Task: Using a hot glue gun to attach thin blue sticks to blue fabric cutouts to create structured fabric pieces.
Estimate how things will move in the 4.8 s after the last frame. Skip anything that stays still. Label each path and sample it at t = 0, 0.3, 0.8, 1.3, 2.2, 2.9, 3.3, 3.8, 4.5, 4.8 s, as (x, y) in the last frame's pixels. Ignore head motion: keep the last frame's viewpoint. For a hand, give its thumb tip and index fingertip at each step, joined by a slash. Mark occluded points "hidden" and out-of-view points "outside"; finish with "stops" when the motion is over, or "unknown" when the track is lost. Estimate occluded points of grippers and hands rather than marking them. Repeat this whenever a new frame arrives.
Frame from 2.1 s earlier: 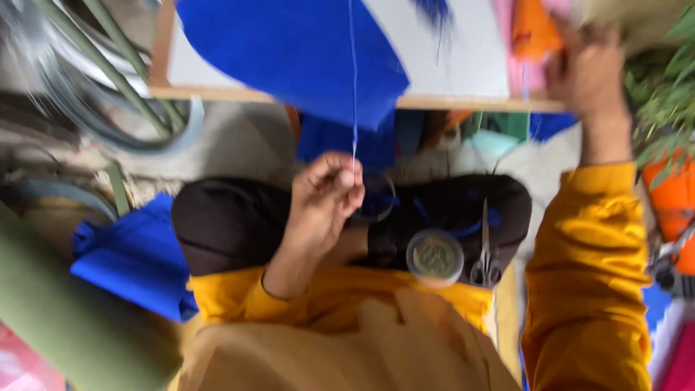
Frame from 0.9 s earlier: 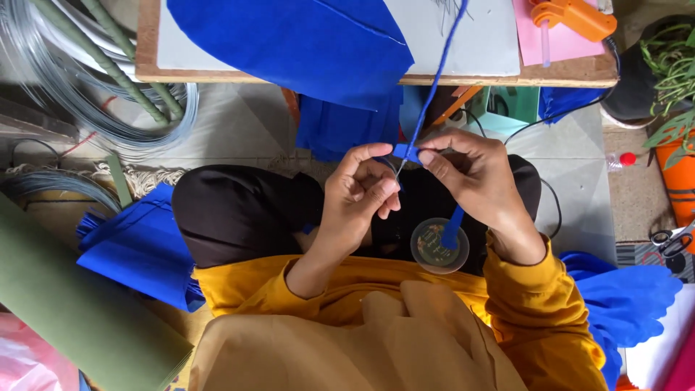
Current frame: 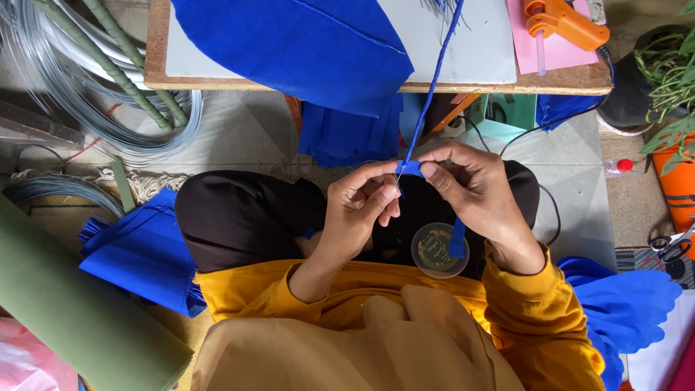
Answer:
blue-wrapped wire stick: (435, 76) (436, 77) (442, 77) (434, 75) (455, 78) (434, 75) (429, 75) (430, 79) (356, 95) (368, 98)
narrow blue fabric strip: (457, 230) (457, 231) (449, 228) (441, 227) (426, 243) (420, 249) (424, 248) (434, 252) (424, 266) (440, 268)
left hand: (394, 188)/(400, 163) (393, 188)/(399, 163) (394, 189)/(398, 167) (390, 186)/(396, 164) (386, 183)/(392, 171) (386, 189)/(387, 180) (389, 193)/(392, 184) (391, 199)/(393, 191) (372, 178)/(379, 171) (380, 182)/(387, 172)
right hand: (424, 161)/(412, 155) (421, 165)/(408, 157) (411, 164)/(408, 158) (412, 165)/(407, 160) (397, 176)/(397, 164) (391, 172)/(392, 169) (398, 167)/(394, 170) (399, 171)/(394, 172) (383, 196)/(371, 197) (382, 206)/(376, 201)

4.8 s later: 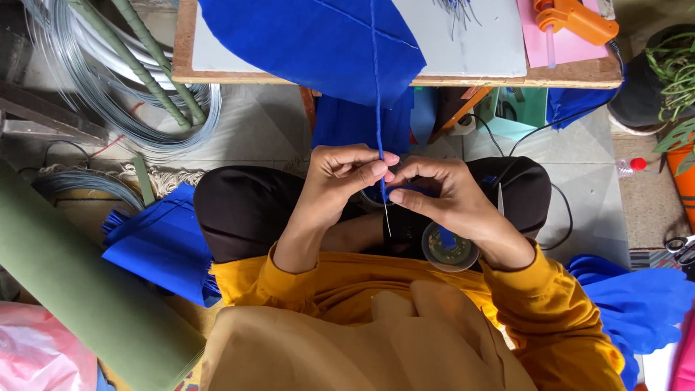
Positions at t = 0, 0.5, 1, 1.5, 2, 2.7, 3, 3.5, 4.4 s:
blue-wrapped wire stick: (378, 87) (372, 86) (364, 84) (403, 94) (381, 80) (394, 83) (389, 85) (382, 84) (379, 85)
narrow blue fabric strip: (444, 234) (422, 189) (423, 184) (426, 185) (445, 230) (444, 229) (443, 228) (440, 230) (414, 181)
right hand: (390, 191)/(385, 186) (399, 189)/(393, 195) (401, 176)/(393, 179) (395, 176)/(392, 179) (398, 177)/(392, 172) (397, 177)/(392, 178) (402, 180)/(394, 181) (397, 173)/(391, 173) (392, 174)/(386, 175)

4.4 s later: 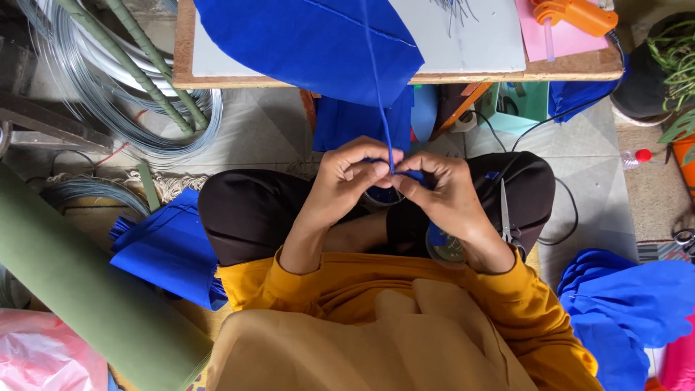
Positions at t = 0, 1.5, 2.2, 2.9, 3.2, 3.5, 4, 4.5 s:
blue-wrapped wire stick: (377, 83) (385, 84) (371, 82) (389, 90) (386, 89) (389, 91) (376, 87) (373, 88)
narrow blue fabric strip: (415, 178) (441, 221) (413, 176) (443, 227) (411, 180) (412, 181) (407, 185) (403, 177)
left hand: (390, 161)/(397, 157) (394, 170)/(395, 168) (396, 162)/(387, 161) (393, 172)/(394, 175) (395, 164)/(389, 162) (394, 169)/(399, 165) (393, 162)/(388, 159) (393, 163)/(399, 162)

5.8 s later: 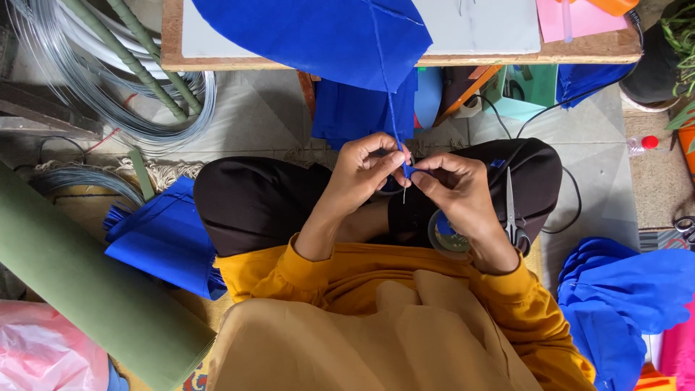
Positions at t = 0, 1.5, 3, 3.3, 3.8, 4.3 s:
blue-wrapped wire stick: (384, 74) (415, 77) outside outside outside outside
narrow blue fabric strip: (415, 172) (431, 178) (497, 42) (496, 51) (484, 54) (483, 54)
orange hot glue gun: (608, 4) (608, 4) outside (671, 75) (655, 73) (628, 89)
left hand: (403, 154)/(409, 154) (409, 157)/(410, 159) (459, 12)/(450, 31) (469, 26)/(465, 33) (474, 28)/(474, 31) (475, 27)/(475, 27)
right hand: (413, 171)/(412, 168) (406, 168)/(410, 171) (681, 20)/outside (549, 124)/(554, 122) (534, 132)/(550, 130) (532, 136)/(544, 129)

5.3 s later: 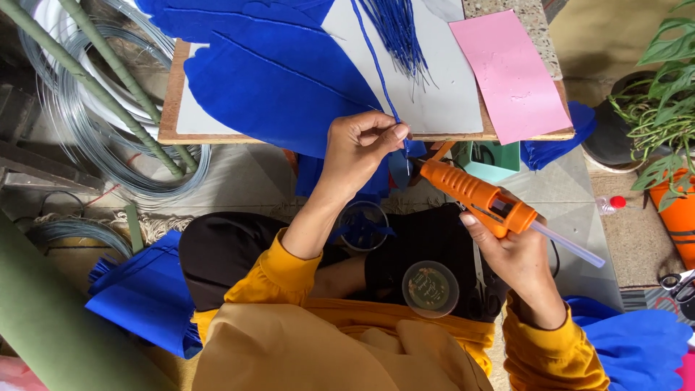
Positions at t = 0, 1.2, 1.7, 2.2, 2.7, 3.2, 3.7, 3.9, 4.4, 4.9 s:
blue-wrapped wire stick: (377, 63) (379, 68) (381, 68) (366, 64) (335, 70) (369, 143) (397, 140) (397, 137) (420, 152) (447, 162)
narrow blue fabric strip: (416, 148) (416, 153) (417, 157) (412, 151) (387, 161) (402, 191) (436, 207) (437, 213) (459, 244) (476, 255)
orange hot glue gun: (483, 198) (484, 200) (485, 202) (508, 209) (497, 74) (504, 89) (511, 104) stops
black-handled scissors: (478, 276) (478, 276) (478, 276) (478, 276) (478, 276) (478, 276) (466, 295) (445, 290) (457, 275) (475, 281)
left hand: (406, 128)/(408, 128) (409, 135)/(410, 137) (410, 139)/(411, 140) (402, 131)/(404, 134) (373, 144)/(373, 154) (390, 176)/(388, 182) (424, 187)/(422, 190) (428, 196)/(425, 197) (452, 228)/(451, 229) (472, 243)/(469, 243)
right hand: (467, 217)/(480, 211) (464, 211)/(479, 198) (466, 215)/(482, 199) (488, 227)/(477, 206) (514, 98)/(516, 58) (478, 308)/(495, 290) (454, 344)/(465, 291) (441, 333)/(441, 279) (446, 314)/(454, 273) (460, 313)/(471, 282)

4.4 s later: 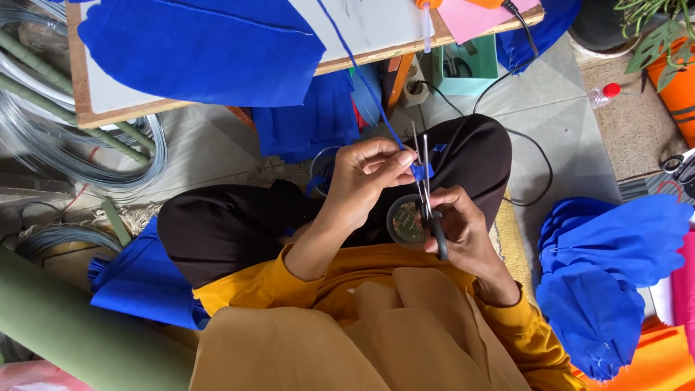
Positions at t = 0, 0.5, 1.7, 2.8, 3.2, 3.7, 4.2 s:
blue-wrapped wire stick: (359, 74) (394, 79) (314, 80) (258, 89) (239, 105) (243, 103) (251, 78)
narrow blue fabric strip: (421, 171) (443, 179) (380, 171) (376, 161) (376, 160) (368, 162) hidden
black-handled scissors: (428, 204) (448, 207) (447, 194) stops
left hand: (411, 155)/(412, 157) (436, 166)/(435, 168) (371, 159)/(374, 159) (362, 153)/(366, 154) (365, 155)/(367, 155) (364, 155)/(363, 154) (353, 150)/(350, 153)
right hand: (422, 246)/(427, 203) (438, 242)/(447, 209) (391, 168)/(387, 168) (398, 166)/(384, 149) (365, 165)/(373, 154) (366, 161)/(368, 164) (376, 171)/(357, 161)

